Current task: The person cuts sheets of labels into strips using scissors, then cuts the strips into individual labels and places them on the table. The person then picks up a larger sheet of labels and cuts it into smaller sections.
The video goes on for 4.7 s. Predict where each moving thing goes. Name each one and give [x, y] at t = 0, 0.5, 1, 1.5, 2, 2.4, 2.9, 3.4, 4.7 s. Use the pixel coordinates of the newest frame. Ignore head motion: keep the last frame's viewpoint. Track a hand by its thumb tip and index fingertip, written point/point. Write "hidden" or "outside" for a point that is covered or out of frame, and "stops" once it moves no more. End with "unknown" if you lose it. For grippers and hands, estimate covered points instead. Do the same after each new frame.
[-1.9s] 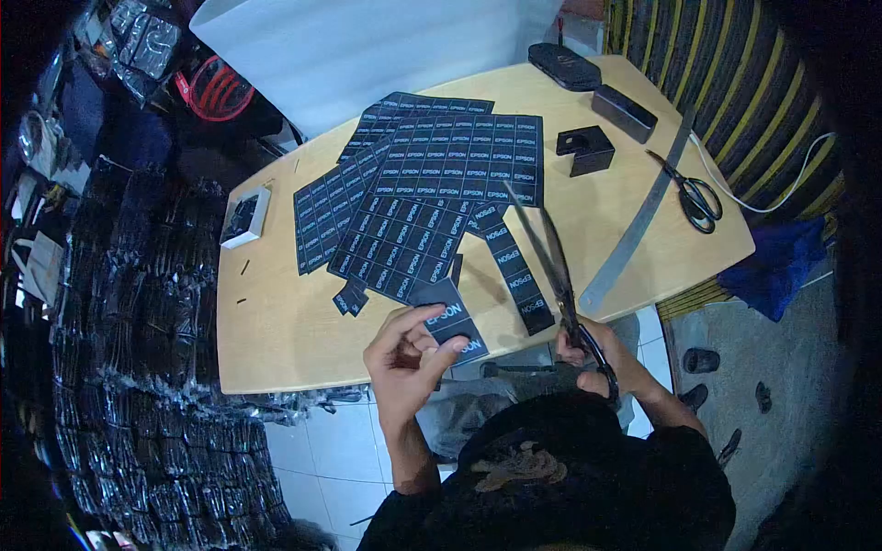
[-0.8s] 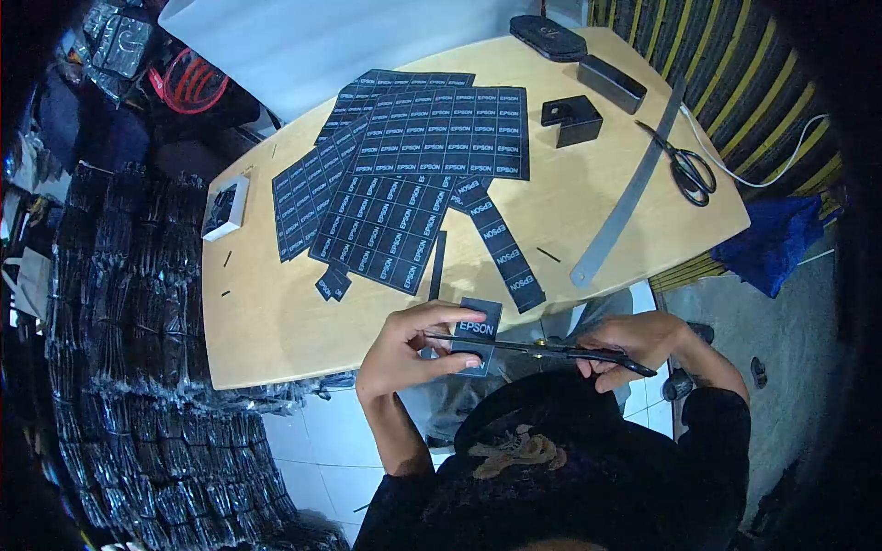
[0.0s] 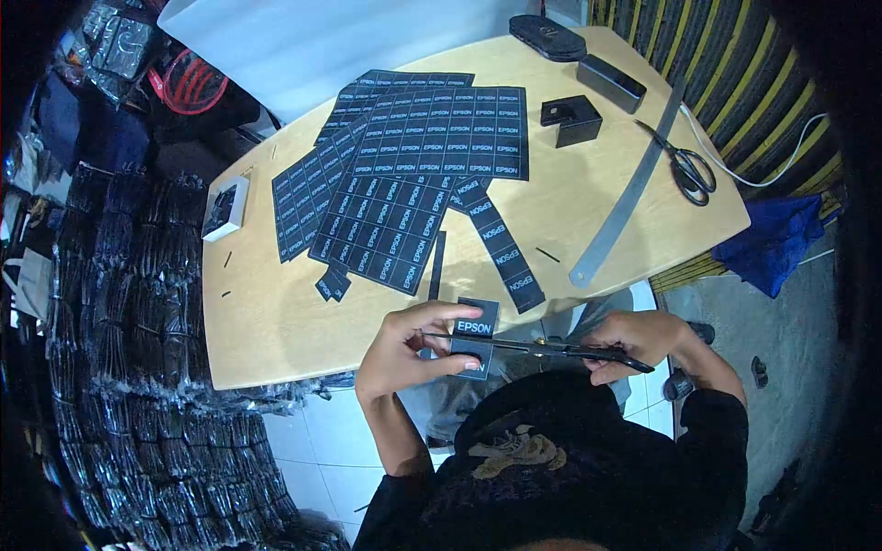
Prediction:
large black tailor scissors: [537, 347] [554, 327] [545, 326] [547, 331] [554, 329] [531, 311] [559, 299] [566, 298] [541, 261]
short two-label EPSON strip: [473, 337] [380, 308] [327, 285] [294, 277] hidden hidden hidden hidden hidden
long EPSON label strip: [504, 253] [504, 253] [504, 253] [504, 253] [504, 253] [504, 253] [504, 253] [504, 253] [474, 323]
thin black offcut strip: [437, 271] [437, 271] [437, 271] [437, 271] [437, 271] [437, 271] [431, 263] [464, 402] hidden
small pile of EPSON labels: [332, 284] [332, 284] [327, 288] [291, 278] hidden hidden hidden hidden hidden
left hand: [474, 364]/[476, 313] [387, 312]/[377, 291] [345, 307]/[323, 264] [309, 274]/[304, 269] [226, 215]/[200, 212] [263, 255]/[231, 240] [459, 332]/[438, 291] [453, 385]/[441, 377] [534, 352]/[532, 339]
right hand: [593, 387]/[603, 368] [595, 368]/[616, 353] [589, 368]/[612, 352] [581, 373]/[602, 361] [581, 376]/[605, 383] [558, 372]/[572, 367] [549, 356]/[560, 355] [562, 356]/[568, 357] [530, 350]/[531, 315]

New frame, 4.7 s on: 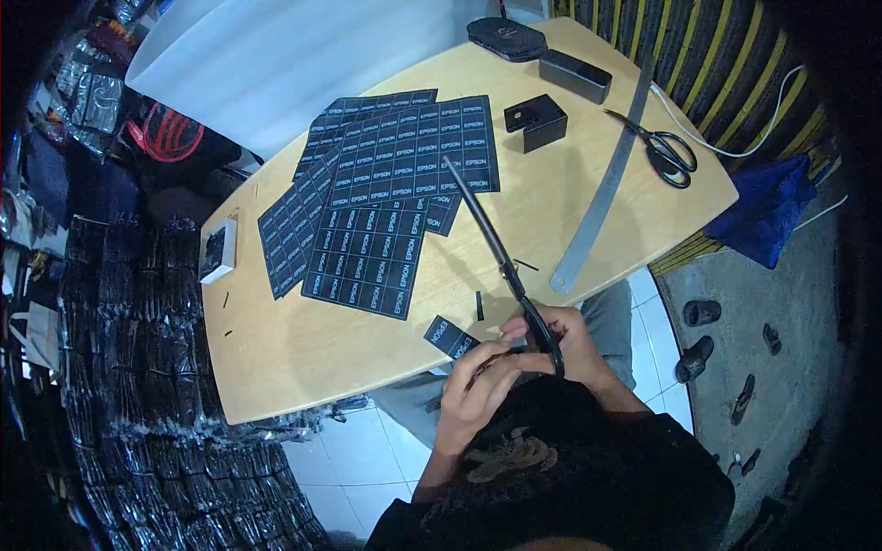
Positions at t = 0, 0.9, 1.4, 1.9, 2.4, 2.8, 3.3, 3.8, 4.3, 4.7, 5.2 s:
large black tailor scissors: [513, 275] [456, 294] [478, 292] [520, 296] [556, 329] [538, 357] [537, 357] [534, 356] [546, 339] [540, 329] [459, 268]
long EPSON label strip: [458, 342] [496, 382] [462, 337] [449, 333] [434, 337] [459, 352] [463, 356] [461, 356] [414, 345] [367, 363] [443, 350]
left hand: [515, 365]/[510, 355] [504, 389]/[485, 362] [461, 339]/[415, 324] [454, 347]/[423, 318] [441, 365]/[409, 310] [460, 376]/[450, 322] [465, 380]/[458, 326] [464, 380]/[457, 324] [415, 342]/[401, 291] [360, 337]/[295, 284] [441, 361]/[383, 287]
right hand: [511, 364]/[509, 330] [496, 379]/[490, 368] [487, 374]/[488, 350] [528, 386]/[521, 351] [610, 398]/[607, 354] [602, 408]/[597, 372] [594, 404]/[602, 374] [588, 395]/[598, 371] [593, 381]/[612, 357] [557, 390]/[580, 369] [458, 370]/[455, 327]

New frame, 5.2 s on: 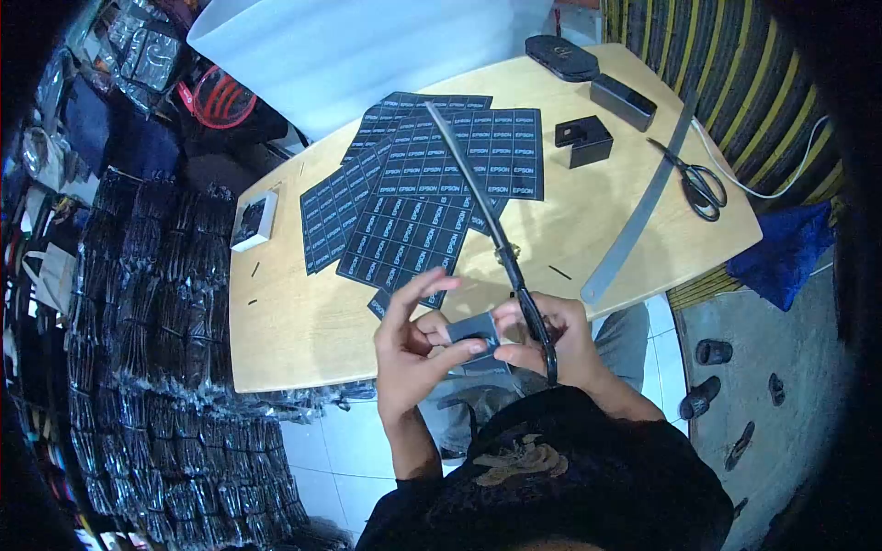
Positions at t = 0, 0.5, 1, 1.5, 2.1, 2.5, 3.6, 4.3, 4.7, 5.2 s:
large black tailor scissors: [509, 259] [518, 242] [584, 281] [565, 354] [555, 354] [553, 353] [554, 352] [562, 336] [538, 316] [487, 277]
long EPSON label strip: [475, 340] [483, 326] [451, 330] [471, 344] [482, 353] [485, 353] [485, 352] [387, 336] [366, 344] [479, 324]
left hand: [478, 345]/[434, 267] [499, 346]/[482, 317] [459, 336]/[431, 289] [486, 364]/[480, 304] [493, 364]/[495, 308] [497, 362]/[497, 307] [495, 364]/[496, 300] [398, 323]/[374, 275] [375, 329]/[321, 276] [493, 345]/[432, 281]
right hand: [495, 355]/[497, 314] [502, 332]/[511, 312] [595, 372]/[593, 335] [613, 412]/[604, 382] [605, 407]/[599, 384] [604, 404]/[598, 383] [600, 398]/[609, 381] [601, 386]/[614, 371] [553, 378]/[560, 362] [494, 348]/[506, 337]

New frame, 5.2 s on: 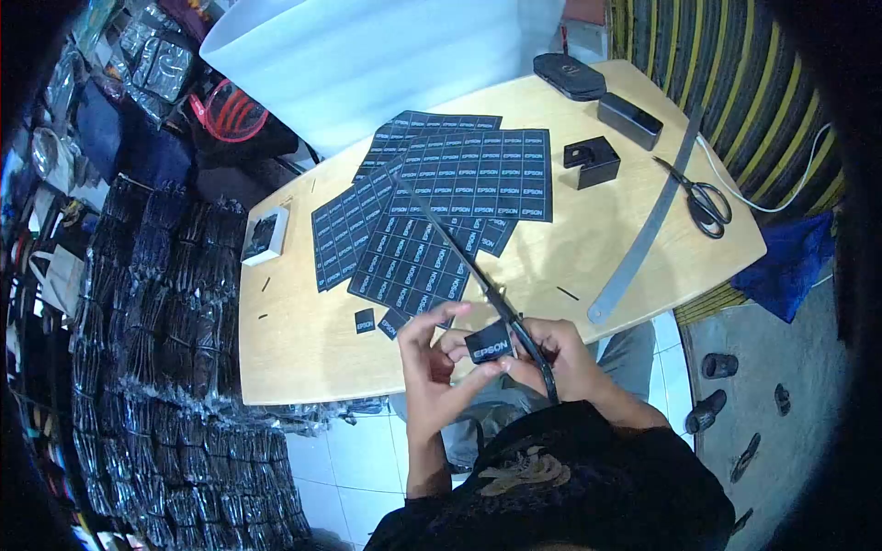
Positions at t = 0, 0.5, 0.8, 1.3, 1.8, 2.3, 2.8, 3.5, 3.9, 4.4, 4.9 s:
large black tailor scissors: [498, 300] [543, 292] [568, 330] [565, 373] [562, 373] [563, 374] [559, 373] [557, 375] [558, 376] [590, 351] [536, 307]
long EPSON label strip: [489, 346] [484, 340] [466, 342] [491, 367] [495, 372] [499, 375] [499, 376] [495, 379] [487, 377] [386, 363] [492, 366]
left hand: [503, 366]/[445, 304] [489, 346]/[471, 316] [475, 347]/[446, 304] [495, 379]/[496, 330] [501, 378]/[502, 333] [504, 382]/[507, 336] [503, 385]/[508, 338] [499, 388]/[501, 335] [497, 386]/[495, 330] [389, 349]/[358, 308] [497, 357]/[474, 314]
right hand: [503, 368]/[515, 358] [540, 372]/[545, 350] [591, 404]/[585, 364] [612, 425]/[603, 395] [611, 419]/[604, 400] [610, 421]/[603, 400] [608, 419]/[608, 403] [601, 415]/[610, 402] [600, 417]/[609, 402] [585, 406]/[593, 400] [523, 377]/[521, 360]

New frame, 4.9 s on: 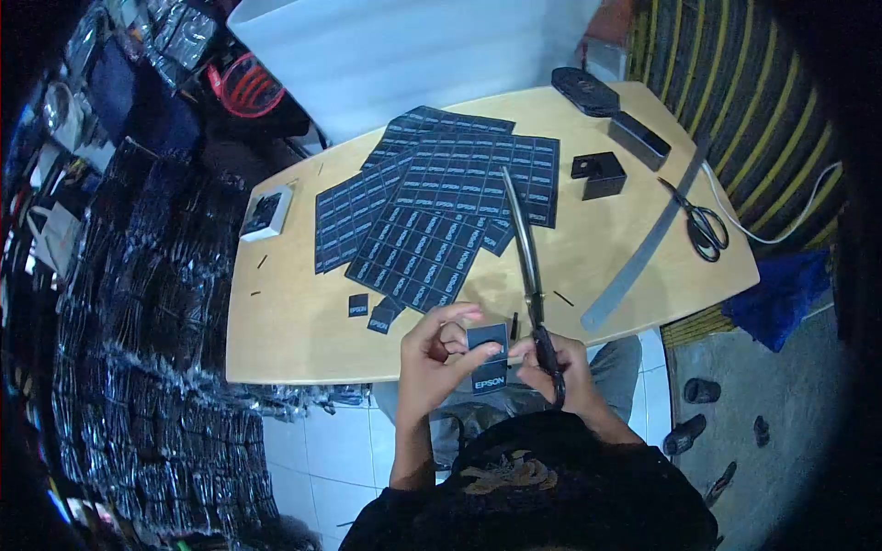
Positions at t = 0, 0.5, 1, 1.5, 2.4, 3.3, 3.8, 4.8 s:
large black tailor scissors: [535, 306] [524, 291] [562, 337] [569, 372] [556, 375] [552, 377] [566, 366] [546, 364]
long EPSON label strip: [488, 358] [500, 345] [473, 327] [487, 346] [499, 361] [494, 362] [391, 316] [373, 311]
single EPSON label: [390, 307] [390, 307] [390, 307] [390, 307] [390, 307] [390, 307] [384, 308] [372, 311]
single EPSON label: [358, 304] [358, 304] [358, 304] [358, 304] [358, 304] [358, 304] [358, 304] [375, 312]
left hand: [493, 350]/[475, 306] [504, 359]/[500, 334] [475, 343]/[462, 306] [487, 367]/[489, 322] [494, 383]/[504, 342] [491, 387]/[502, 339] [397, 326]/[390, 303] [377, 307]/[375, 299]
right hand: [516, 373]/[515, 357] [514, 358]/[527, 354] [576, 408]/[576, 376] [605, 423]/[601, 397] [601, 424]/[603, 403] [595, 417]/[606, 401] [601, 409]/[612, 397] [583, 410]/[594, 399]

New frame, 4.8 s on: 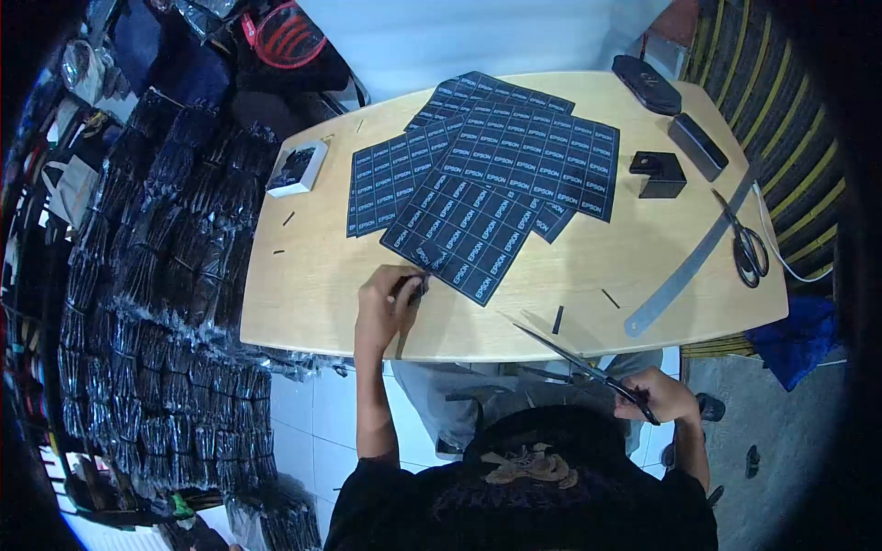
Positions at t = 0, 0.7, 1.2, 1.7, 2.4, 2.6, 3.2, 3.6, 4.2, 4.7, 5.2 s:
large black tailor scissors: [584, 365] [580, 368] [578, 372] [590, 370] [572, 354] [574, 353] [600, 353] [583, 344] [558, 348] [560, 353] [559, 374]
long EPSON label strip: [411, 287] [423, 269] [411, 262] [277, 157] hidden hidden hidden hidden hidden hidden hidden
black EPSON label sheet: [459, 233] [459, 233] [459, 233] [459, 233] [459, 233] [459, 233] [445, 274] [401, 282] [396, 294] [410, 296] [414, 307]
single EPSON label: [411, 287] [423, 269] [410, 262] hidden hidden hidden hidden hidden hidden hidden hidden
single EPSON label: [411, 287] [423, 269] [411, 262] hidden hidden hidden hidden hidden hidden hidden hidden
single EPSON label: [411, 287] [423, 269] [409, 263] hidden hidden hidden hidden hidden hidden hidden hidden
left hand: [416, 283]/[415, 273] [429, 268]/[431, 252] [416, 259]/[417, 248] [275, 158]/[274, 153] [304, 158]/[288, 142] [371, 145]/[358, 114] [456, 316]/[463, 268] [444, 323]/[422, 285] [471, 320]/[445, 284] [468, 382]/[463, 383] [443, 363]/[466, 375]
right hand: [614, 419]/[625, 408] [609, 418]/[618, 407] [603, 423]/[616, 415] [606, 416]/[617, 418] [589, 409]/[595, 400] [584, 411]/[590, 405] [592, 408]/[597, 404] [577, 401]/[580, 402] [552, 414]/[553, 406] [554, 407]/[567, 403] [557, 438]/[576, 424]

